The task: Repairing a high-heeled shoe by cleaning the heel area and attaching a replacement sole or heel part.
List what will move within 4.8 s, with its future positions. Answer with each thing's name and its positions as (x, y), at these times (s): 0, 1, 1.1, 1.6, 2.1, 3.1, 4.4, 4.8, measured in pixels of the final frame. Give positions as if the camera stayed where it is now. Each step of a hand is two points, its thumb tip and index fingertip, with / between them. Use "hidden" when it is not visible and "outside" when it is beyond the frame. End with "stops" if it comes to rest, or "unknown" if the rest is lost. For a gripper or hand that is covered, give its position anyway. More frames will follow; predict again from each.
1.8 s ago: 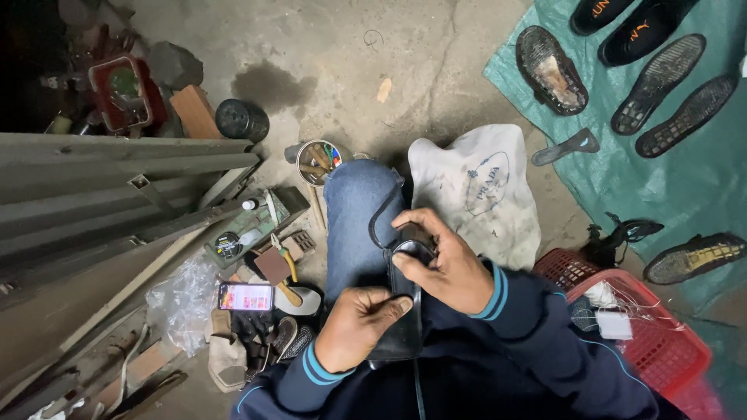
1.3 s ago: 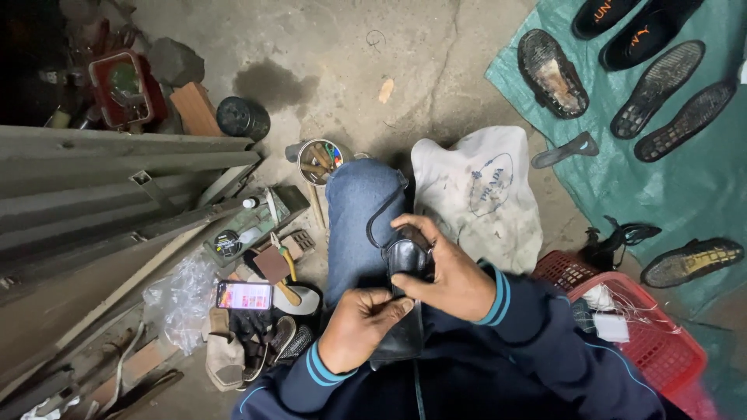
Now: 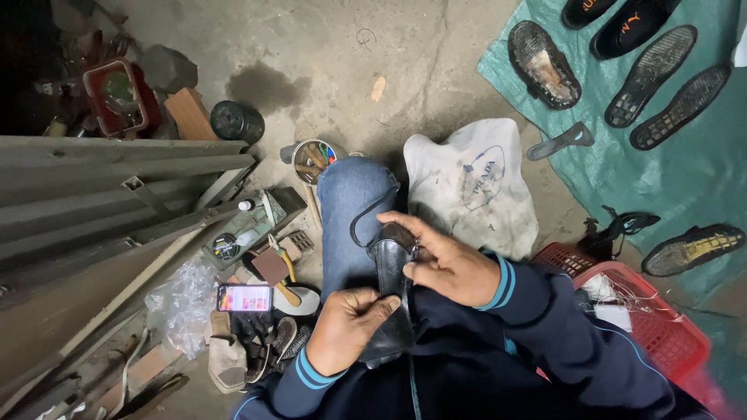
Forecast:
black high-heeled sandal: (391, 292) (403, 286) (407, 275) (359, 172) (354, 157) (400, 188) (437, 222) (437, 222)
left hand: (397, 300)/(361, 323) (398, 292)/(370, 315) (373, 269)/(372, 287) (395, 240)/(382, 181) (348, 223)/(349, 171) (380, 237)/(393, 189) (434, 245)/(420, 239) (438, 238)/(419, 241)
right hand: (408, 272)/(380, 218) (409, 248)/(406, 216) (428, 225)/(425, 207) (428, 189)/(447, 146) (483, 228)/(472, 220) (442, 186)/(428, 180) (463, 201)/(469, 194) (465, 203)/(469, 201)

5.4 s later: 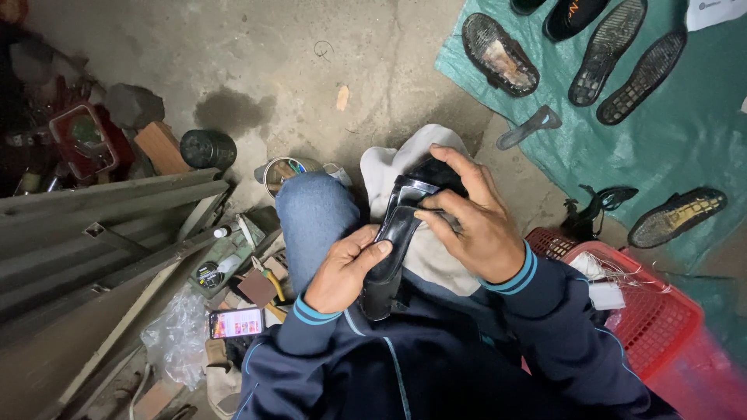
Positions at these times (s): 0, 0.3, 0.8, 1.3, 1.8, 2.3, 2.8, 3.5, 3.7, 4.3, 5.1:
black high-heeled sandal: (397, 231) (396, 230) (358, 239) (355, 257) (358, 260) (361, 261) (369, 251) (371, 254) (373, 256) (381, 262) (373, 284)
left hand: (391, 243)/(398, 245) (375, 234)/(388, 246) (360, 268)/(373, 250) (355, 288)/(364, 261) (360, 291)/(367, 256) (352, 279)/(361, 257) (336, 257)/(354, 277) (354, 272)/(376, 270) (355, 273)/(374, 281) (364, 275)/(360, 280) (363, 247)/(337, 270)
right hand: (420, 207)/(424, 204) (416, 208)/(422, 204) (400, 238)/(454, 166) (363, 277)/(353, 250) (381, 250)/(376, 256) (364, 262)/(355, 249) (361, 255)/(372, 231) (375, 234)/(394, 230) (394, 208)/(396, 235) (404, 213)/(398, 191) (387, 230)/(402, 250)

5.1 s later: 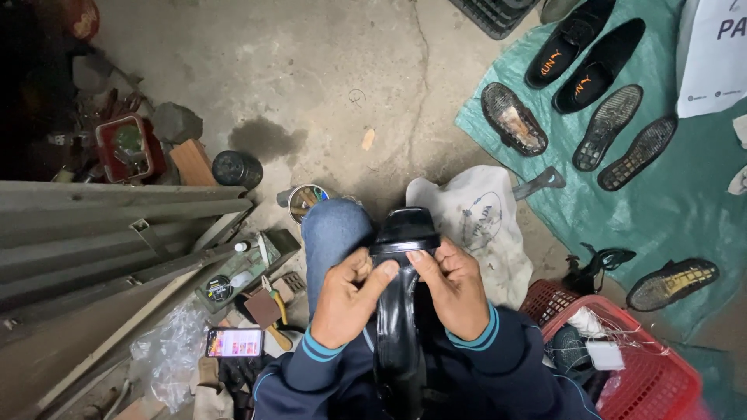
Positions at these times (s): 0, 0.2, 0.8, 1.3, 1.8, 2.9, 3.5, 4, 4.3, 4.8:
black high-heeled sandal: (397, 301) (392, 301) (397, 305) (406, 300) (401, 266) (391, 257) (314, 286) (319, 287) (366, 280) (402, 282)
left hand: (391, 266)/(364, 285) (376, 253)/(357, 286) (386, 249)/(377, 283) (375, 248)/(376, 290) (370, 272)/(363, 233) (359, 253)/(348, 218) (275, 264)/(281, 266) (280, 260)/(284, 243) (329, 238)/(335, 221) (383, 224)/(393, 223)
right hand: (415, 252)/(427, 272) (411, 252)/(400, 252) (403, 246)/(395, 239) (414, 235)/(405, 242) (408, 235)/(389, 224) (412, 242)/(406, 237) (324, 241)/(323, 243) (331, 243)/(330, 251) (374, 237)/(380, 243) (426, 223)/(419, 224)

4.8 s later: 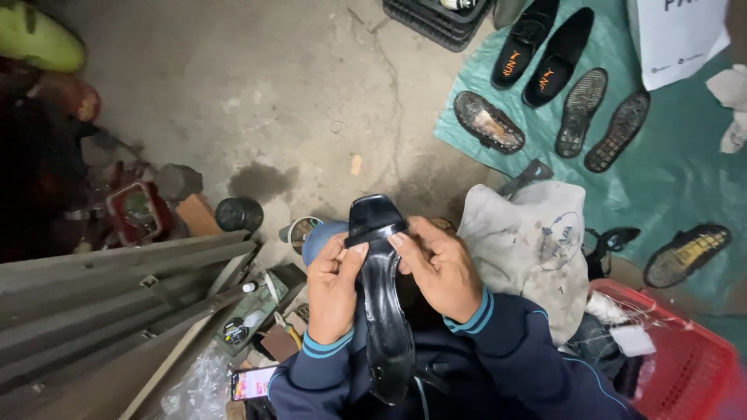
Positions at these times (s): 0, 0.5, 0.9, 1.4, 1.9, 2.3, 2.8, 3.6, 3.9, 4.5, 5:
black high-heeled sandal: (382, 294) (397, 294) (328, 273) (296, 294) (302, 281) (331, 217) (347, 231) (384, 234) (392, 228) (377, 244) (370, 255)
left hand: (356, 243)/(365, 240) (381, 239)/(382, 245) (320, 233)/(347, 241) (304, 249)/(318, 236) (305, 228)/(340, 254) (313, 251)/(320, 285) (329, 262)/(338, 275) (359, 279)/(355, 267) (314, 284)/(328, 246) (365, 284)/(370, 271) (363, 269)/(358, 283)
right hand: (394, 235)/(391, 237) (404, 233)/(400, 231) (400, 253)/(389, 222) (349, 341)/(345, 299) (355, 308)/(349, 280) (380, 259)/(376, 252) (386, 232)/(385, 210) (372, 258)/(375, 239) (390, 246)/(393, 207) (388, 252)/(378, 229) (380, 262)/(367, 240)

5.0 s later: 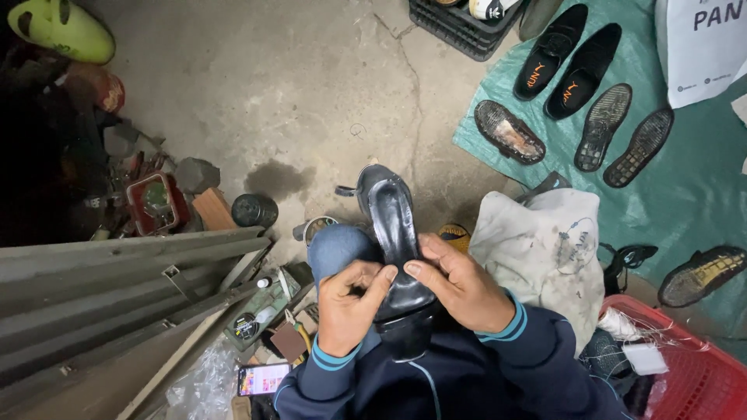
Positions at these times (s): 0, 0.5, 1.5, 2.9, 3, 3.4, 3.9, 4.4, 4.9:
black high-heeled sandal: (399, 257) (381, 283) (391, 284) (386, 282) (378, 279) (376, 274) (359, 234) (402, 219) (449, 250)
left hand: (391, 271)/(386, 284) (365, 255)/(360, 276) (372, 259)/(368, 236) (336, 251)/(335, 233) (321, 249)/(318, 233) (324, 250)/(320, 232) (312, 243)/(308, 241) (364, 274)/(343, 268) (433, 335)/(416, 270)
right hand: (410, 264)/(397, 242) (394, 287)/(379, 268) (395, 255)/(408, 277) (384, 257)/(390, 262) (392, 266)/(393, 261) (410, 284)/(395, 267) (440, 231)/(421, 218) (451, 223)/(459, 183) (449, 207)/(461, 194)

